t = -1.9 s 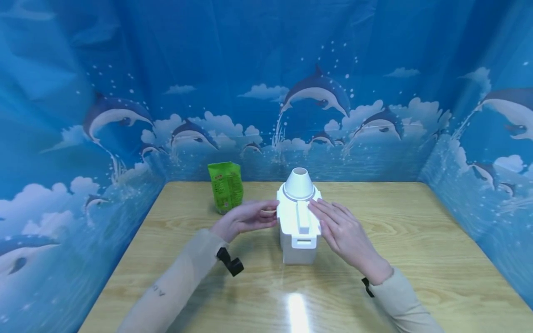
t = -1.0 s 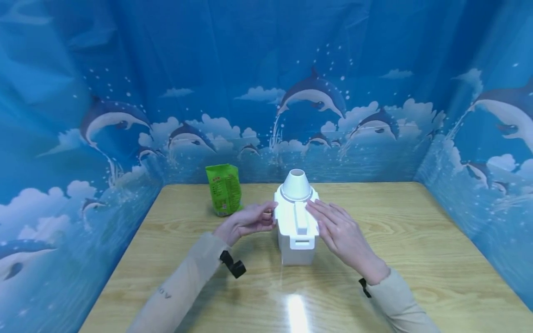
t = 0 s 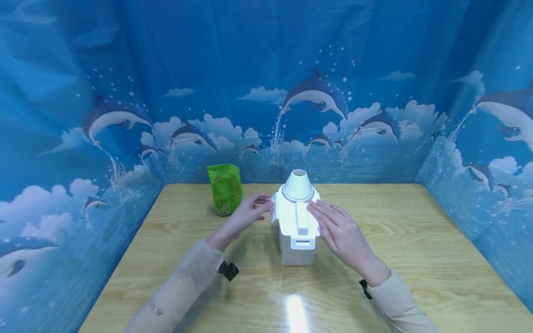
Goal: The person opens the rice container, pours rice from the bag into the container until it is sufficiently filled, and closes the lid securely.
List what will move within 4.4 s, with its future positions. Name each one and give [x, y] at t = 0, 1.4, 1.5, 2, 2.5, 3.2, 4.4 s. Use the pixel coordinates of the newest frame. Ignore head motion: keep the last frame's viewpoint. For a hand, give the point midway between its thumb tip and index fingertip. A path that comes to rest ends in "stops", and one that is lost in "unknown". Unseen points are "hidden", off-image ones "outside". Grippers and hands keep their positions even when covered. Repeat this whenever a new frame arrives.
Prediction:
left hand: [271, 200] [290, 217] stops
right hand: [312, 216] [311, 217] [311, 217] [321, 199] [321, 205] [316, 208] [319, 202]

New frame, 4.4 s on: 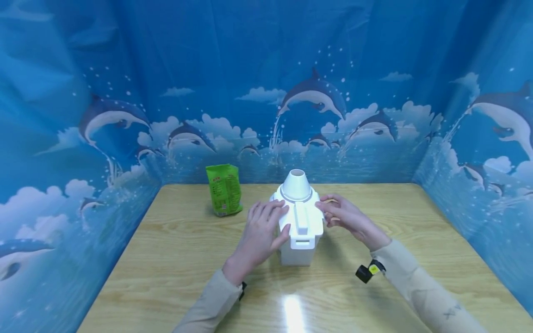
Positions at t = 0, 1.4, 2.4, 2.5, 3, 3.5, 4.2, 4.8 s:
white container lid with spout: [297, 208] [297, 208] [305, 199] [310, 196] [329, 195] [351, 201] [350, 217] [349, 218]
left hand: [288, 216] [287, 215] [276, 204] [278, 205] stops
right hand: [318, 202] [301, 215] [316, 208] [321, 206] [340, 206] [362, 212] [358, 227] [359, 229]

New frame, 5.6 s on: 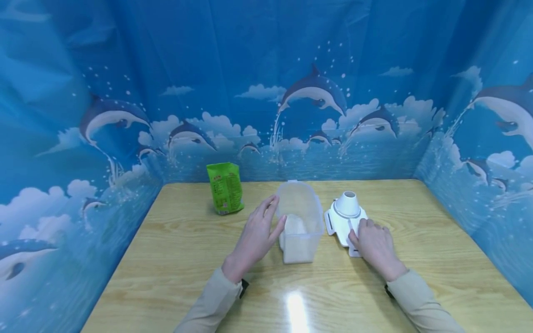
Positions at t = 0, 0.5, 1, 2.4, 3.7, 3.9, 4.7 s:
green rice bag: [225, 188] [225, 188] [225, 188] [225, 188] [228, 190] [229, 193] [231, 200]
left hand: [281, 207] [281, 207] [281, 206] [230, 179] [230, 199] [231, 201] [233, 208]
right hand: [358, 232] [359, 213] [325, 205] [315, 211] stops

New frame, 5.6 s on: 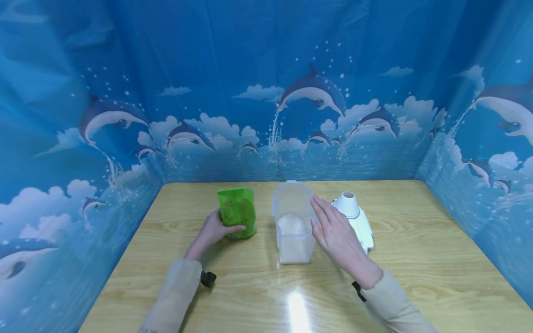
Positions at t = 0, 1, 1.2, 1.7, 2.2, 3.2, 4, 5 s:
green rice bag: [238, 213] [242, 217] [243, 212] [236, 192] [237, 179] [265, 192] [268, 199] [270, 201]
left hand: [239, 219] [242, 233] [241, 226] [236, 206] [225, 189] [250, 195] [254, 199] [256, 193]

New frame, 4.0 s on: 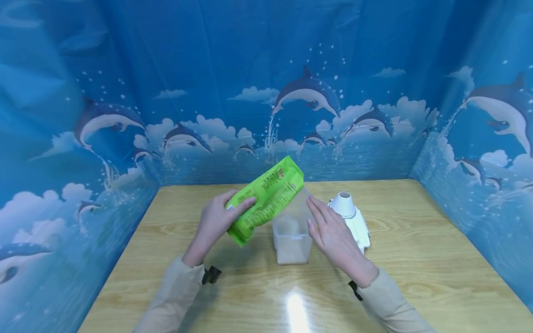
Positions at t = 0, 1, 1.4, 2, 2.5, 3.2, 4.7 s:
left hand: [251, 200] [253, 194] [254, 193] [255, 194] [255, 195] [253, 189] [254, 189]

